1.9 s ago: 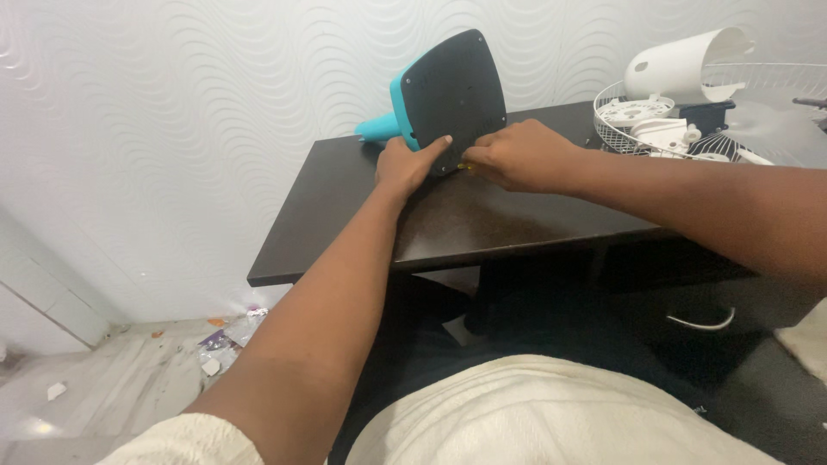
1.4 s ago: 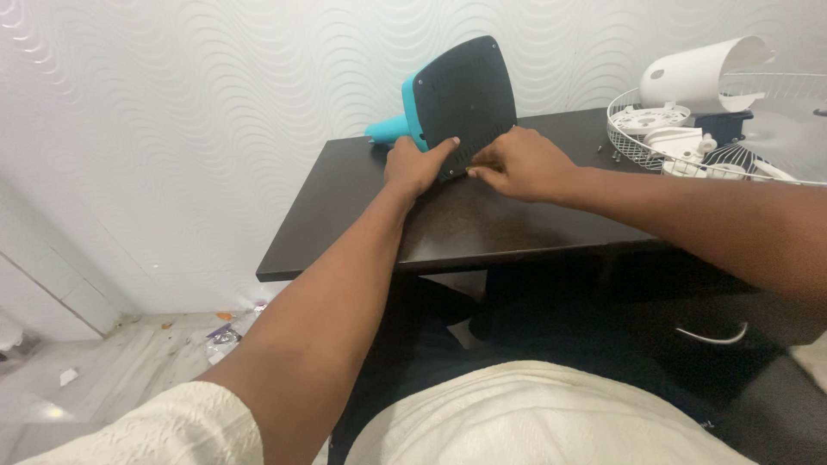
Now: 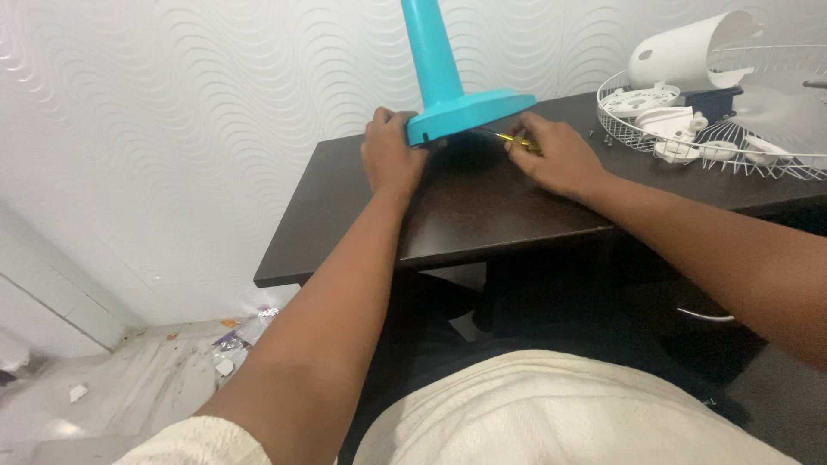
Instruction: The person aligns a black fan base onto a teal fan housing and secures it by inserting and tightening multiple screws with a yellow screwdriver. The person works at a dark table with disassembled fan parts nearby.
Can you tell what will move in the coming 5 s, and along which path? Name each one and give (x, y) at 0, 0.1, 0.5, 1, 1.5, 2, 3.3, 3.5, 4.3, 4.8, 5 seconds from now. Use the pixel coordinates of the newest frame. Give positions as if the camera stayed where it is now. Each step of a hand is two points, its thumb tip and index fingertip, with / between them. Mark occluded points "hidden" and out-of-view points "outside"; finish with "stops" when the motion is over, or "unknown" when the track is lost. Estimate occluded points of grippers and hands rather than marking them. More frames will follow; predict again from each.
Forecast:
teal fan stand with black base plate: (461, 106) (462, 94) (459, 88) (454, 106) (452, 103) (448, 104) (448, 114) (458, 97) (469, 95) stops
yellow screwdriver: (519, 142) (515, 137) (511, 133) (505, 145) (471, 80) (454, 72) (454, 97) (484, 137) (493, 162) (490, 165) (482, 170)
left hand: (439, 141)/(414, 119) (443, 130)/(415, 119) (445, 121)/(406, 119) (431, 108)/(394, 86) (430, 109)/(398, 60) (429, 105)/(397, 65) (431, 105)/(396, 61) (442, 115)/(384, 86) (455, 137)/(443, 141) stops
right hand: (510, 150)/(515, 139) (509, 145)/(515, 131) (507, 140)/(513, 128) (505, 155)/(508, 136) (468, 84)/(467, 76) (450, 68)/(450, 64) (442, 101)/(450, 98) (485, 139)/(487, 139) (486, 170)/(487, 159) (478, 174)/(478, 163) (476, 176)/(475, 166)

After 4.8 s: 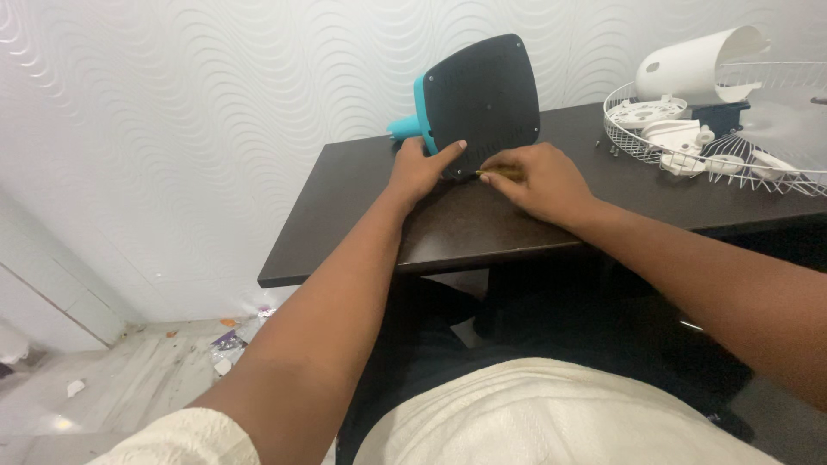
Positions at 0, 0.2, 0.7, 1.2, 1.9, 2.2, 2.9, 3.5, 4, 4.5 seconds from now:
teal fan stand with black base plate: (477, 101) (475, 102) (473, 98) (415, 113) (421, 113) (423, 111) (421, 113) (470, 103) (442, 107) (442, 105)
yellow screwdriver: (496, 172) (488, 176) (506, 155) (519, 158) (504, 172) (498, 171) (502, 159) (520, 142) (529, 158) (528, 158)
left hand: (462, 145)/(448, 153) (461, 145)/(447, 147) (445, 123)/(437, 143) (353, 114)/(371, 133) (372, 106)/(373, 122) (376, 104)/(375, 123) (367, 101)/(366, 118) (462, 135)/(441, 117) (428, 120)/(413, 127) (431, 119)/(415, 125)
right hand: (484, 180)/(485, 169) (482, 182)/(481, 172) (500, 152)/(507, 158) (511, 158)/(513, 152) (495, 177)/(500, 167) (494, 175)/(502, 173) (497, 159)/(503, 169) (514, 142)/(517, 144) (518, 163)/(524, 155) (517, 162)/(524, 152)

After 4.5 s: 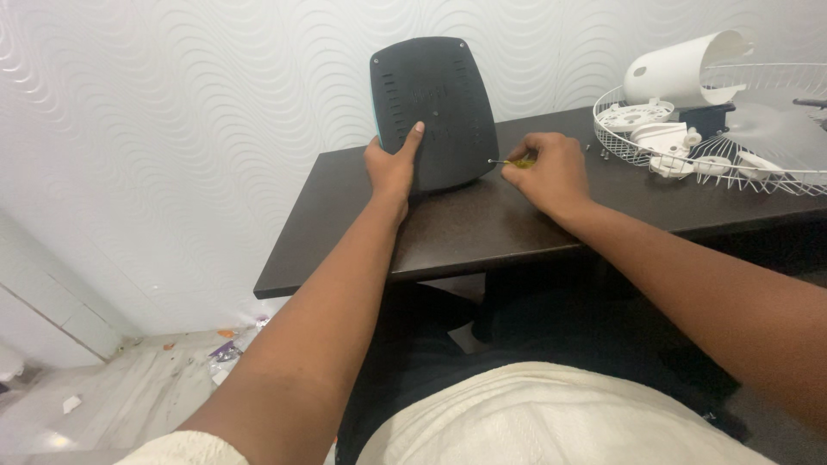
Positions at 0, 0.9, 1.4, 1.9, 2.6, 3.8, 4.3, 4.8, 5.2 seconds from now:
teal fan stand with black base plate: (433, 112) (438, 113) (437, 102) (440, 102) (454, 113) (417, 143) (412, 133) stops
yellow screwdriver: (518, 163) (508, 170) (527, 141) (537, 138) (528, 106) (538, 147) (541, 149) (546, 175) (789, 48)
left hand: (421, 126)/(407, 132) (443, 135)/(418, 143) (444, 128)/(415, 128) (422, 122)/(410, 136) (366, 114)/(393, 125) (413, 151)/(392, 134) (424, 162)/(410, 146) (428, 150)/(421, 139) (462, 161)/(459, 144)
right hand: (508, 167)/(514, 158) (507, 168)/(515, 170) (523, 140)/(520, 138) (511, 139)/(519, 141) (501, 155)/(510, 117) (528, 160)/(524, 136) (530, 157)/(525, 142) (531, 152)/(526, 149) (756, 73)/(776, 31)

